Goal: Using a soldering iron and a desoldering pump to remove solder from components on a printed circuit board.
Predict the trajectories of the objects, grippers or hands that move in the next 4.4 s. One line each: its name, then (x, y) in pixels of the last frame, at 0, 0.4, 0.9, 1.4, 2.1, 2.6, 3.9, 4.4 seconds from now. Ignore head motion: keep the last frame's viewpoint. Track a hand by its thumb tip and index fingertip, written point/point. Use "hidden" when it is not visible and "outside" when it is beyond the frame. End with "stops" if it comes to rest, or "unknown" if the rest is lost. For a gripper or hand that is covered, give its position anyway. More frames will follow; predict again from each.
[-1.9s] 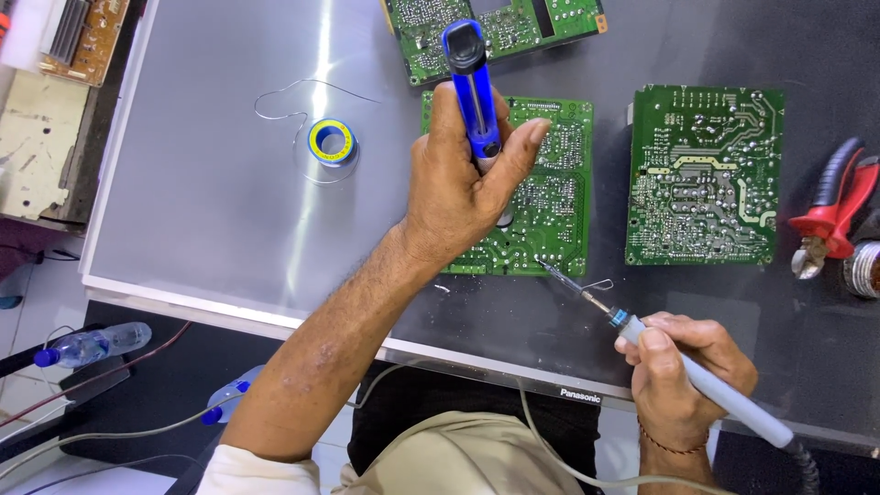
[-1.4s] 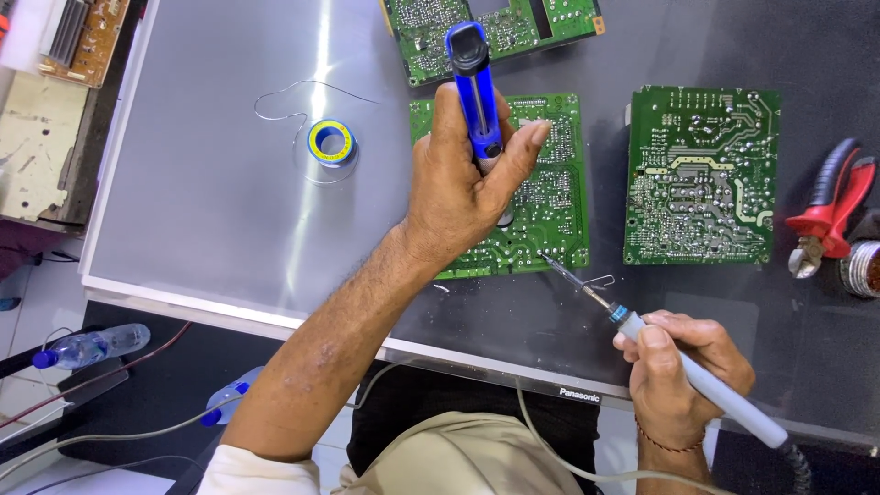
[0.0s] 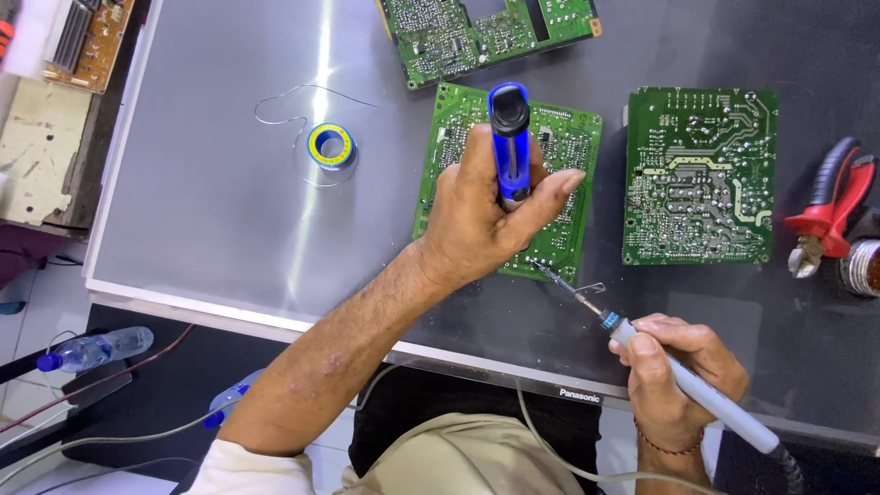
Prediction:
soldering iron with grey-blue handle: (660, 357) (659, 359) (656, 358) (652, 357) (655, 357) (667, 326) stops
right hand: (641, 334)/(647, 335) (644, 335)/(647, 334) (639, 335)/(641, 333) (635, 334)/(637, 334) (640, 333)/(642, 334) (655, 307)/(646, 312) stops

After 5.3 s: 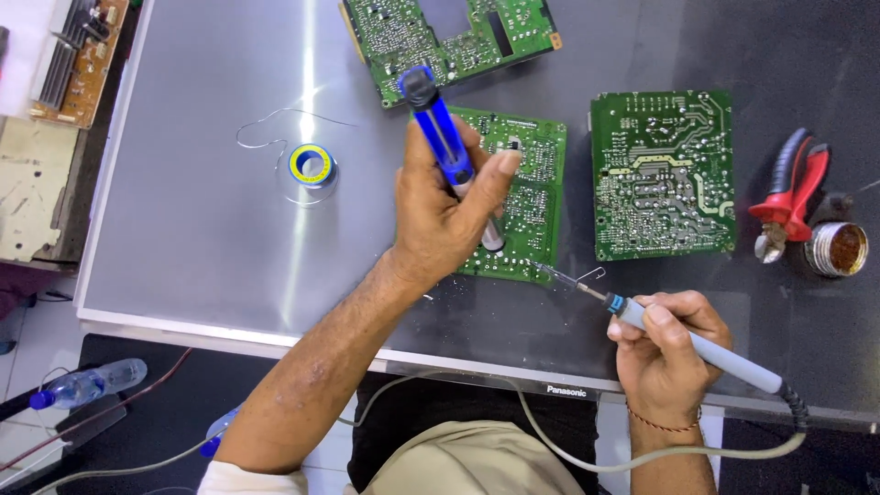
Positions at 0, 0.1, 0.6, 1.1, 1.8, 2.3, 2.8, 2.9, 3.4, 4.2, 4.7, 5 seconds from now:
blue desoldering pump: (448, 151) (432, 145) (213, 150) (211, 110) (343, 193) (465, 299) (474, 295) (471, 289) (475, 284) (479, 282) stops
soldering iron with grey-blue handle: (663, 329) (663, 330) (664, 346) (654, 342) (660, 348) (647, 342) (636, 347) stops
left hand: (511, 157)/(475, 145) (497, 149)/(466, 136) (297, 161)/(266, 157) (252, 113)/(239, 109) (357, 211)/(349, 227) (465, 298)/(470, 274) (472, 298)/(474, 274) (470, 297)/(471, 273) (474, 289)/(473, 271) stops
right hand: (653, 311)/(648, 313) (653, 313)/(652, 316) (654, 332)/(651, 329) (646, 326)/(642, 320) (647, 331)/(642, 322) (635, 325)/(636, 321) (622, 327)/(627, 322) (618, 323)/(623, 321) (615, 323)/(622, 318) stops

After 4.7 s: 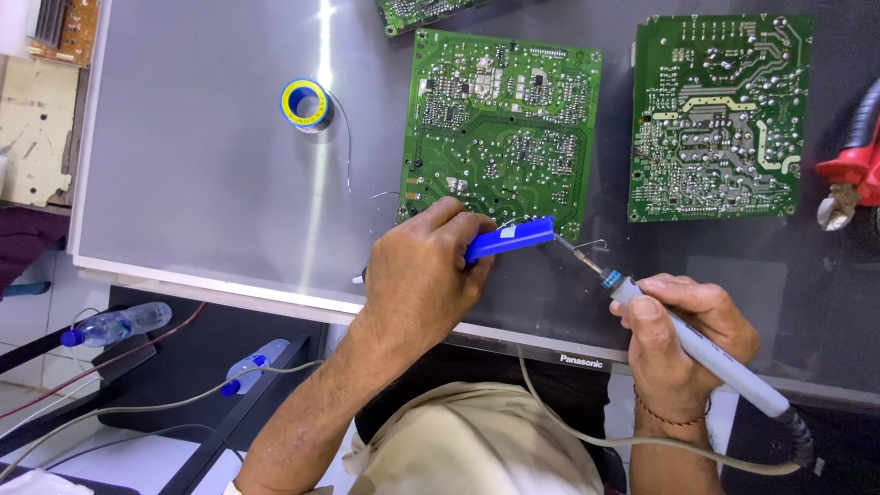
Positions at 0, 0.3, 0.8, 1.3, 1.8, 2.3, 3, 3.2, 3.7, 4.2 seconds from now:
blue desoldering pump: (495, 241) (496, 245) (503, 245) (507, 246) (505, 244) (501, 263) (517, 243) stops
left hand: (486, 250)/(490, 231) (488, 253)/(492, 231) (497, 253)/(499, 230) (497, 256)/(500, 231) (495, 255)/(500, 231) (494, 277)/(499, 249) (511, 257)/(509, 238) stops
right hand: (641, 295)/(650, 292) (639, 296)/(649, 293) (644, 298)/(653, 292) (645, 297)/(653, 291) (646, 297)/(657, 296) (660, 303)/(665, 301) (648, 304)/(656, 299) (644, 306)/(654, 303) (646, 306)/(655, 301) (637, 307)/(650, 305)

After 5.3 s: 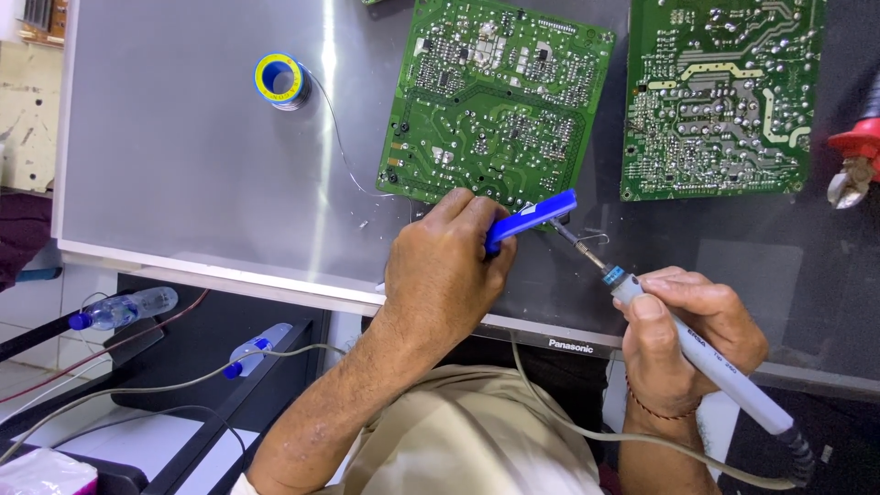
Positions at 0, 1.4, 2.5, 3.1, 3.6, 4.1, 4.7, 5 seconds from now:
blue desoldering pump: (516, 223) (522, 236) (535, 222) (527, 226) (527, 226) (527, 225) (478, 218) (473, 211)
left hand: (506, 237)/(496, 228) (507, 251)/(507, 230) (519, 236)/(516, 223) (509, 242)/(514, 220) (512, 242)/(512, 220) (516, 239)/(513, 217) (475, 232)/(479, 206) (469, 227)/(478, 203)

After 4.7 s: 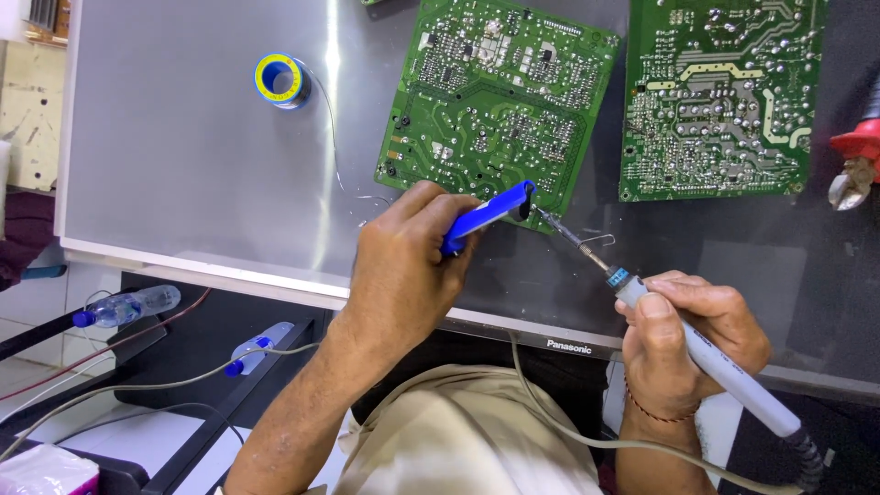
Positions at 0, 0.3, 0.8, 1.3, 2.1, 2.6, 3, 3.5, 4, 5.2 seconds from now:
blue desoldering pump: (476, 219) (470, 211) (487, 227) (333, 212) (378, 153) (381, 165) (384, 172) (383, 169) (388, 170) (396, 150)
soldering iron with grey-blue handle: (665, 322) (666, 323) (667, 326) (666, 324) (667, 324) (665, 320) (681, 322) (675, 320) (679, 319) (684, 323)
left hand: (472, 232)/(476, 207) (466, 228)/(475, 203) (473, 245)/(485, 218) (375, 226)/(352, 223) (405, 177)/(378, 127) (406, 185)/(388, 131) (415, 197)/(396, 136) (415, 199)/(399, 140) (417, 199)/(401, 148) (416, 175)/(413, 141)
right hand: (652, 294)/(658, 293) (652, 297)/(657, 295) (652, 299)/(656, 296) (651, 296)/(656, 294) (652, 300)/(658, 295) (656, 295)/(661, 290) (677, 297)/(682, 301) (666, 296)/(673, 291) (670, 292)/(679, 295) (676, 300)/(682, 304)

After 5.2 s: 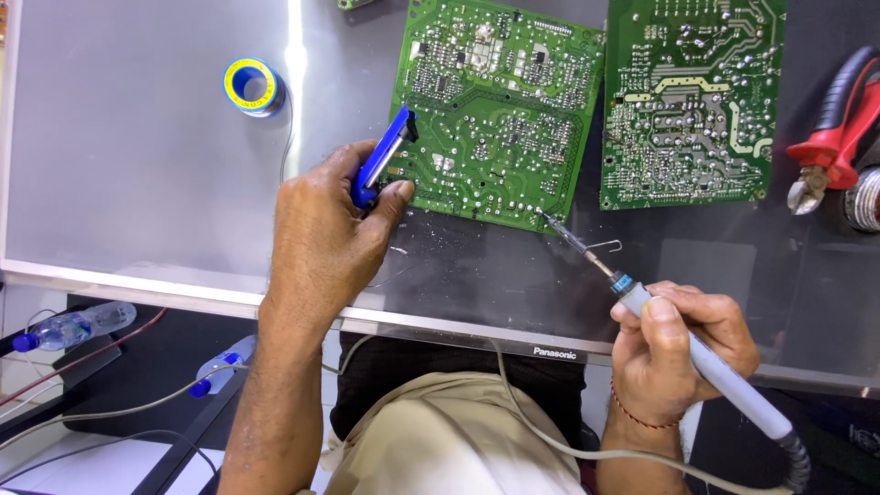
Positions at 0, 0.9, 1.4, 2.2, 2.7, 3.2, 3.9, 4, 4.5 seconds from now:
blue desoldering pump: (381, 161) (380, 159) (381, 160) (382, 161) (380, 160) (123, 116) (231, 52) (199, 24) outside
blue and yellow spool of solder wire: (254, 87) (254, 87) (254, 87) (254, 87) (254, 87) (254, 87) (236, 80) (217, 65) outside
left hand: (403, 187)/(398, 151) (402, 186)/(399, 142) (402, 188)/(397, 140) (404, 189)/(398, 137) (404, 186)/(393, 137) (228, 131)/(213, 100) (261, 106)/(227, 32) (260, 87)/(202, 60) (201, 23)/outside
right hand: (658, 305)/(665, 309) (659, 297)/(668, 299) (657, 297)/(665, 302) (658, 298)/(664, 301) (657, 296)/(662, 301) (656, 291)/(662, 291) stops

